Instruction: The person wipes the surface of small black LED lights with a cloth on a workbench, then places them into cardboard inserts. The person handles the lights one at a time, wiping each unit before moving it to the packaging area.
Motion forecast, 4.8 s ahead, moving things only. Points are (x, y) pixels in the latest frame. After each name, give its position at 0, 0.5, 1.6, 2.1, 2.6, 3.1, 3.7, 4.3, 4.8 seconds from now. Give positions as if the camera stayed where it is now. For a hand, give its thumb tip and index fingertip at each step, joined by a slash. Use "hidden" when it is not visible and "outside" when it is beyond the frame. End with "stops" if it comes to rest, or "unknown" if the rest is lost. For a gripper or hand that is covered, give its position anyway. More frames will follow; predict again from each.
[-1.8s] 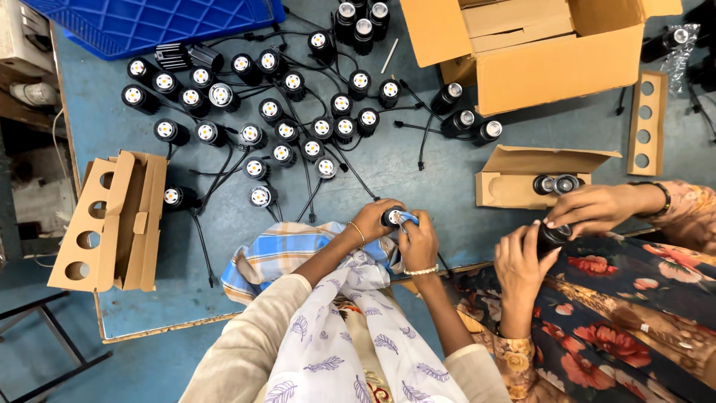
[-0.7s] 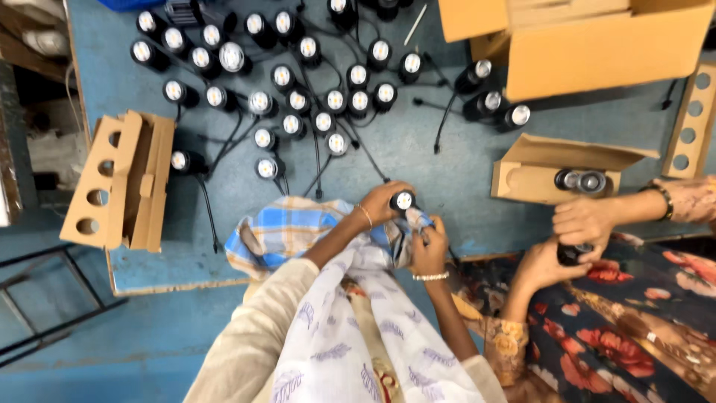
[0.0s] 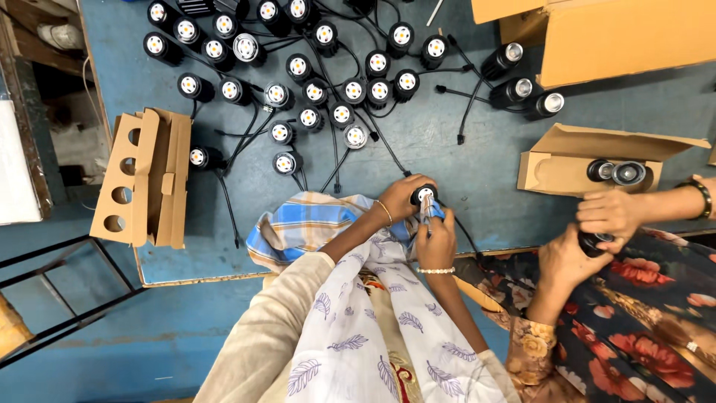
blue plaid cloth: (319, 224) (320, 224) (325, 214) (328, 219) (326, 220) (311, 222) (299, 220) stops
black LED light with cable: (424, 196) (421, 193) (393, 196) (389, 173) stops
black LED light with cable: (286, 162) (286, 162) (286, 162) (286, 162) (274, 162) (361, 198) stops
left hand: (423, 205)/(433, 187) (430, 206)/(430, 186) (428, 204)/(432, 176) (430, 173)/(433, 138) (292, 163)/(263, 145) (367, 209)/(369, 181) stops
right hand: (425, 223)/(428, 214) (439, 221)/(440, 213) (431, 255)/(427, 246) (427, 258)/(425, 249) (393, 228)/(389, 225) (399, 228)/(399, 222) (373, 229)/(377, 227) (373, 234)/(378, 237) (372, 215)/(378, 210)

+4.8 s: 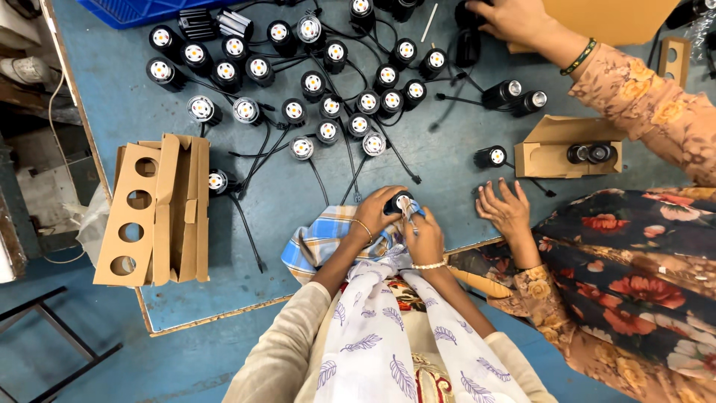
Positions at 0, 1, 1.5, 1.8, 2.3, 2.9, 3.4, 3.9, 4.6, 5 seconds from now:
blue plaid cloth: (333, 236) (335, 240) (335, 239) (348, 239) (368, 233) (369, 246) (355, 245) (359, 245) (360, 244) (368, 242)
black LED light with cable: (398, 204) (401, 205) (396, 205) (411, 199) (490, 177) stops
black LED light with cable: (374, 144) (374, 144) (374, 144) (374, 144) (374, 144) (384, 185) (392, 203) stops
left hand: (402, 216)/(404, 189) (403, 218)/(405, 193) (401, 219)/(402, 193) (414, 217)/(414, 188) (437, 164)/(434, 132) (390, 193)/(377, 175) (398, 215)/(396, 186) (398, 214)/(397, 186) (402, 213)/(397, 186) (405, 211)/(398, 185)
right hand: (408, 221)/(411, 215) (411, 237)/(412, 231) (413, 234)/(414, 229) (423, 262)/(423, 257) (427, 269)/(429, 264) (428, 244)/(425, 234) (407, 219)/(406, 214) (412, 229)/(411, 222) (410, 224)/(413, 213) (419, 213)/(418, 202)

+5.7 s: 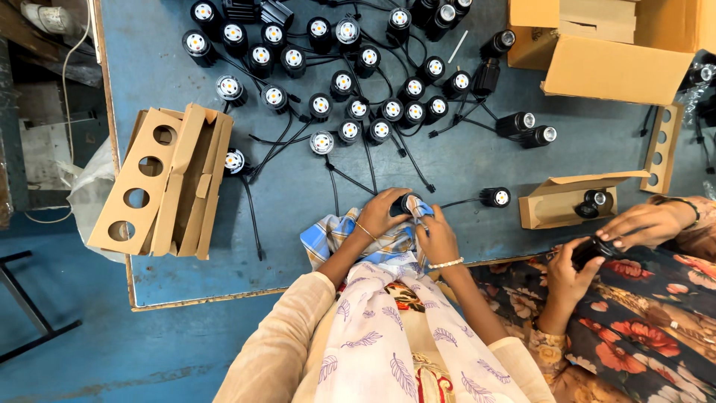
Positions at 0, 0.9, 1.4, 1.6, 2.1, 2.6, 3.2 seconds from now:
blue plaid cloth: (367, 238) (368, 240) (372, 240) (374, 240) (377, 236) stops
black LED light with cable: (404, 205) (406, 204) (407, 205) (407, 204) (410, 205) (475, 190) (516, 165)
left hand: (410, 217)/(410, 190) (411, 215)/(410, 190) (409, 216)/(410, 190) (409, 216)/(410, 191) (411, 218)/(410, 191) (470, 206)/(472, 181) (346, 161)/(316, 140)
right hand: (419, 226)/(418, 217) (422, 229)/(422, 222) (415, 231)/(415, 223) (413, 236)/(413, 228) (407, 262)/(401, 256) (411, 268)/(407, 267) (406, 260)/(401, 259)

